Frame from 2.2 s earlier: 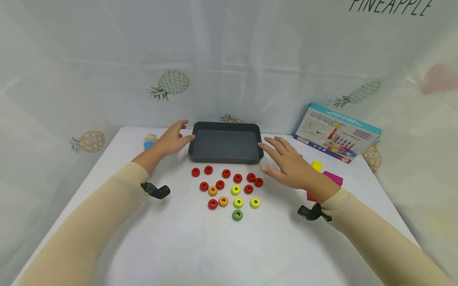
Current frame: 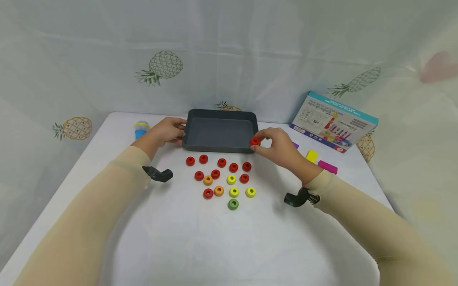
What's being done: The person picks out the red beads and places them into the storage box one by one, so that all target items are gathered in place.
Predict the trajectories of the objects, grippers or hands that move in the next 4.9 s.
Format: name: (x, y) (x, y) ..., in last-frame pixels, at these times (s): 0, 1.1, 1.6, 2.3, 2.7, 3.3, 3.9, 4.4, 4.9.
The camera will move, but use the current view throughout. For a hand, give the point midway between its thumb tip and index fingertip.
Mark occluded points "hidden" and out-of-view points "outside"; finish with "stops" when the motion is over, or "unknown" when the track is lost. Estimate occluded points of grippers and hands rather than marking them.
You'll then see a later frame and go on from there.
red bead: (255, 141) (237, 113) (231, 118) (236, 123) stops
right hand: (254, 144) (237, 114) (232, 120) (237, 123) (237, 123) (247, 117) (246, 155) (246, 169) (247, 165)

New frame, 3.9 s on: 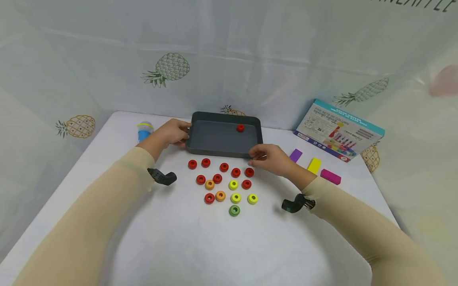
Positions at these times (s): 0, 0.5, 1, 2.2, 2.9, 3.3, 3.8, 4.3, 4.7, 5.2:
red bead: (249, 172) (249, 172) (250, 167) (233, 118) (228, 121) (226, 126) stops
right hand: (250, 160) (249, 174) (250, 170) (233, 118) (228, 121) (227, 126) (229, 121) (236, 125) (244, 141) (247, 177)

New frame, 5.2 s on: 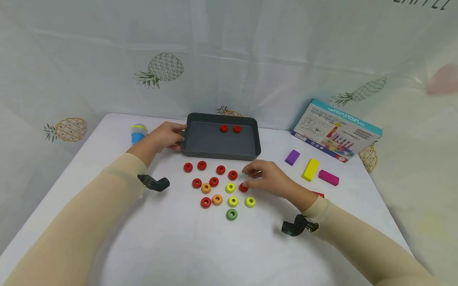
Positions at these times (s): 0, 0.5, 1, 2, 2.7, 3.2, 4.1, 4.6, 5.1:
red bead: (243, 188) (243, 186) (243, 159) (217, 118) (209, 122) (210, 123) stops
right hand: (244, 180) (242, 189) (242, 163) (215, 117) (209, 121) (208, 121) (228, 142) (233, 172) (230, 179)

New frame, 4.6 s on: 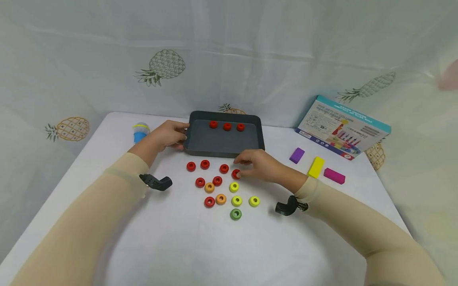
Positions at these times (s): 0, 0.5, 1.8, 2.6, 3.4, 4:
red bead: (235, 174) (235, 174) (206, 118) (198, 123) stops
right hand: (236, 171) (234, 178) (205, 119) (201, 119) (219, 142) (221, 175)

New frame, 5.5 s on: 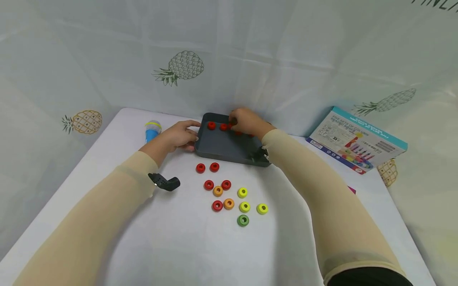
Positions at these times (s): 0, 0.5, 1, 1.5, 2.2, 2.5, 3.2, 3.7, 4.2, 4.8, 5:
red bead: (226, 184) (226, 184) (226, 184) (226, 186) (223, 148) (221, 131) (214, 129) (217, 134) stops
right hand: (231, 125) (235, 118) (229, 178) (224, 191) (222, 151) (221, 131) (214, 130) (214, 129) (216, 162) (219, 212) (218, 214)

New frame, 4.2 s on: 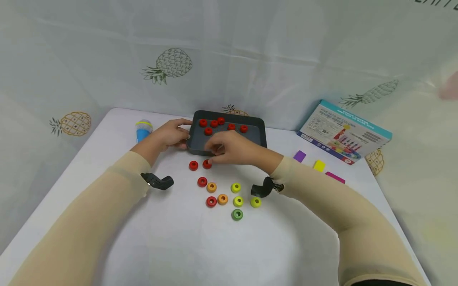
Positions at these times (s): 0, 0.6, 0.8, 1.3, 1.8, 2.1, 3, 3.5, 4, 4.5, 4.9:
red bead: (211, 202) (211, 202) (212, 204) (213, 184) (222, 130) (222, 121) (220, 128) stops
red bead: (203, 182) (203, 182) (203, 182) (203, 182) (203, 182) (203, 182) (203, 182) (203, 182) (202, 181) (205, 174) (221, 140)
right hand: (207, 159) (211, 207) (210, 210) (212, 188) (220, 132) (221, 122) (220, 125) (202, 148) (196, 187) (199, 179) (215, 145)

